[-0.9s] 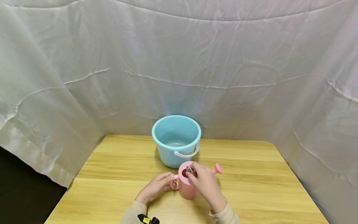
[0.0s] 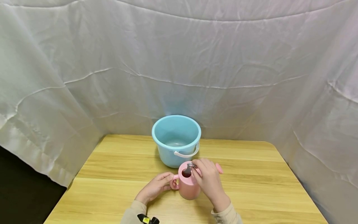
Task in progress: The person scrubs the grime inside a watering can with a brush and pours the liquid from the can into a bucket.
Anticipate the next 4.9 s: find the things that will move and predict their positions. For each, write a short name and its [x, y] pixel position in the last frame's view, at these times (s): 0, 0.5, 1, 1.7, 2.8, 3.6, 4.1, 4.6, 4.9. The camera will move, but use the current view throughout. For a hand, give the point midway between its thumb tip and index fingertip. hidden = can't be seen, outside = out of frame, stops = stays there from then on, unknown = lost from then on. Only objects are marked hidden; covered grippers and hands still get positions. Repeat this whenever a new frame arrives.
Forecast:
right hand: [193, 166] [193, 167] [189, 169] [189, 170] [191, 165] [187, 170] [187, 172] [189, 167] [191, 166]

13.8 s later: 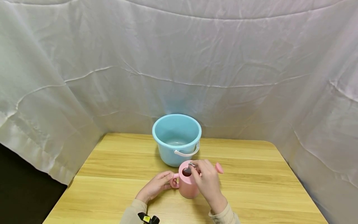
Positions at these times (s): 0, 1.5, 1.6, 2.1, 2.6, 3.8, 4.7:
right hand: [192, 165] [192, 166] [193, 165] [195, 164] [192, 167] [189, 172] [189, 171]

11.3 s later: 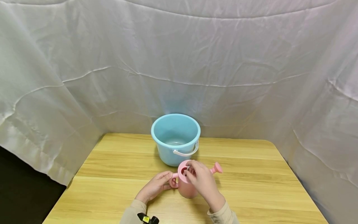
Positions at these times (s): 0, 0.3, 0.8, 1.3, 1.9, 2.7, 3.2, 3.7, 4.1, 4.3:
small metal brush: [187, 170] [188, 169] [189, 168] [190, 168] [190, 168] [191, 167] [191, 167] [189, 167] [187, 165] [186, 162]
right hand: [187, 168] [187, 167] [190, 165] [189, 168] [189, 167] [193, 164] [193, 165] [190, 165] [187, 162] [186, 160]

